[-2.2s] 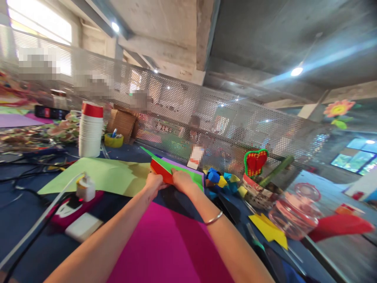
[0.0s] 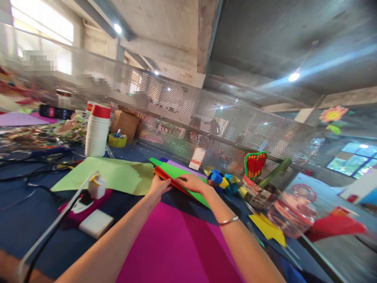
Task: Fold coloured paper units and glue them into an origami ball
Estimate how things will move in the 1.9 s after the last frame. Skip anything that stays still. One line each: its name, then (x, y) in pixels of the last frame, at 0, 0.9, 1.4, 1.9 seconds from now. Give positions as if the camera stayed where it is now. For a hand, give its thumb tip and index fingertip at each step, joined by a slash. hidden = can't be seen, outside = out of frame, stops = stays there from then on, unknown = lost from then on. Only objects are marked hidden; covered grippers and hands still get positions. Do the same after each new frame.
right hand: (175, 180)/(175, 181) (181, 181)/(173, 166) (174, 188)/(170, 184) (176, 187)/(171, 182)

